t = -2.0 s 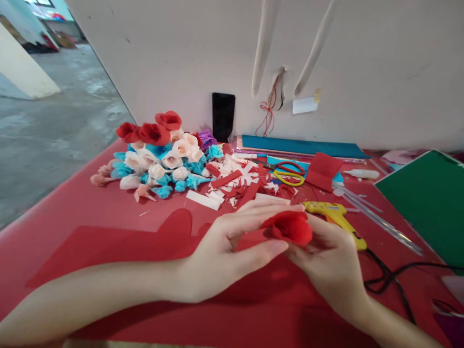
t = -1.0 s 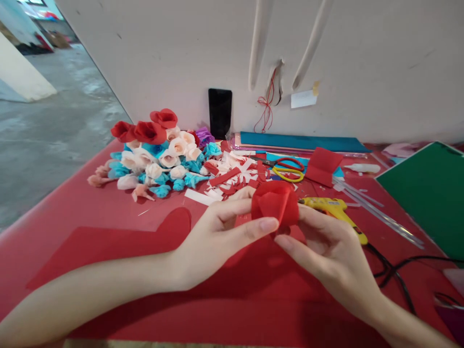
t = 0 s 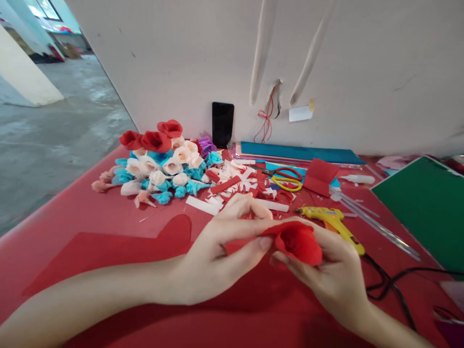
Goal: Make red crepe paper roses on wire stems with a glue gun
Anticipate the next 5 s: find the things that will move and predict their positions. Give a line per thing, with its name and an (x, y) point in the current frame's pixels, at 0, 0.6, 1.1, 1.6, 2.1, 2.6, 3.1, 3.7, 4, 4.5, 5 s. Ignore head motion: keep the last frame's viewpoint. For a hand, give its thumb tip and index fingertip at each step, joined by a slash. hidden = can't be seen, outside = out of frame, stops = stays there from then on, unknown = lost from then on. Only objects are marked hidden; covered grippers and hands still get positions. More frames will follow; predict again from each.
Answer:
red crepe paper rose on wire stem: (296, 243) (291, 223) (267, 250) (262, 242) (269, 227) (277, 224) (276, 223) (265, 243) (263, 248) (266, 262) (266, 265)
left hand: (270, 237)/(286, 257) (258, 218)/(286, 206) (273, 277)/(281, 246) (271, 272)/(283, 243) (266, 254)/(287, 205) (268, 250)/(276, 219) (270, 249)/(274, 225) (267, 262)/(283, 243) (267, 266)/(288, 246) (274, 267)/(285, 253) (270, 260)/(275, 268)
right hand: (273, 250)/(277, 238) (279, 250)/(280, 249) (277, 277)/(274, 275) (276, 274)/(276, 272) (274, 268)/(275, 256) (275, 252)/(270, 247) (274, 249)/(271, 244) (286, 259)/(285, 264) (291, 262)/(290, 266) (297, 271)/(294, 273) (298, 272)/(286, 274)

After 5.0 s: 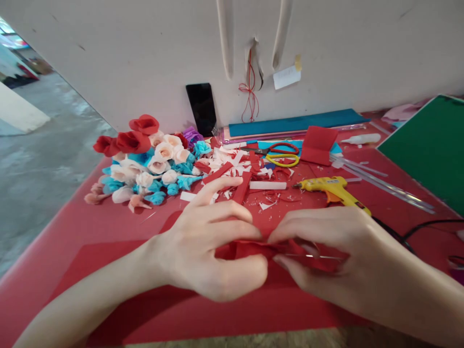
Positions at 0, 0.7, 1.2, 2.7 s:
red crepe paper rose on wire stem: (252, 250) (274, 247) (267, 240) (246, 209)
left hand: (254, 245)/(260, 253) (251, 252)/(266, 252) (252, 243)/(259, 251) (237, 211)/(242, 221)
right hand: (290, 252)/(276, 256) (291, 251)/(275, 253) (291, 243)/(276, 243) unknown

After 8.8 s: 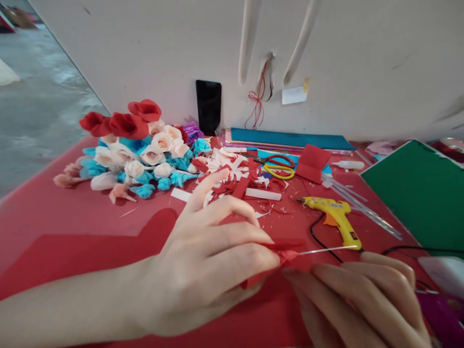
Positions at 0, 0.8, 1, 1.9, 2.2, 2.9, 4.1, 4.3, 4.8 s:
red crepe paper rose on wire stem: (279, 256) (272, 255) (274, 259) (280, 257) (277, 253) (271, 235) (256, 229) (259, 226) (260, 220)
left hand: (261, 257)/(274, 266) (263, 255)/(272, 267) (265, 257)/(274, 268) (265, 258)/(277, 268) (261, 256)/(278, 263) (282, 266)/(283, 258) (281, 258)/(281, 245) (277, 251)/(279, 242) (277, 244)/(284, 238)

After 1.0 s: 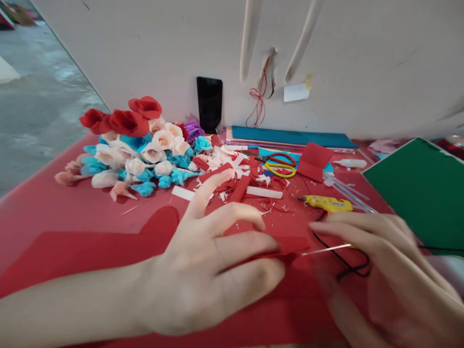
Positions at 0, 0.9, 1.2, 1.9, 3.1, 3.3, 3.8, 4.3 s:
red crepe paper rose on wire stem: (276, 257) (281, 256) (279, 251) (272, 234) (257, 227) (260, 224) (261, 218) (241, 192)
left hand: (266, 256)/(276, 267) (266, 257)/(278, 266) (263, 254)/(279, 261) (283, 264)/(285, 256) (282, 257)/(282, 244) (279, 249)/(281, 241) (278, 242)/(286, 237) unknown
right hand: (325, 267)/(314, 234) (298, 267)/(286, 253) (290, 258)/(286, 253) (287, 250)/(265, 239) (285, 255)/(287, 281) (285, 251)/(290, 283) (285, 257)/(278, 265) (282, 256)/(271, 258)

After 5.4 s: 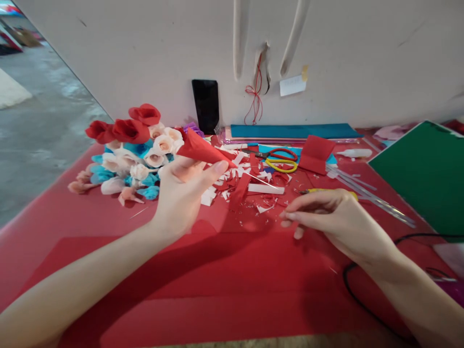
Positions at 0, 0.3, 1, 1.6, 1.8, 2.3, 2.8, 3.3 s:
red crepe paper rose on wire stem: (204, 151) (213, 160) (247, 204) (252, 221) (252, 221) (253, 225) stops
left hand: (225, 163)/(223, 160) (230, 173)/(230, 168) (265, 220)/(263, 218) (274, 240)/(273, 227) (274, 238)/(274, 227) (266, 238)/(269, 225) (263, 235)/(268, 228) (263, 234)/(266, 229)
right hand: (288, 215)/(287, 216) (292, 199)/(288, 208) (281, 215)/(268, 202) (277, 237)/(267, 233) (279, 233)/(271, 235) stops

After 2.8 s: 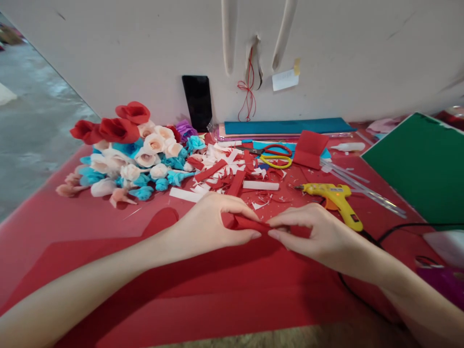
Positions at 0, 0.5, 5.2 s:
red crepe paper rose on wire stem: (245, 223) (245, 222) (229, 206)
yellow hot glue gun: (336, 195) (336, 195) (357, 174)
left hand: (255, 232)/(261, 224) (255, 231)/(259, 226) (241, 208)/(242, 200)
right hand: (273, 230)/(268, 235) (273, 230)/(267, 233) (333, 204)/(383, 218)

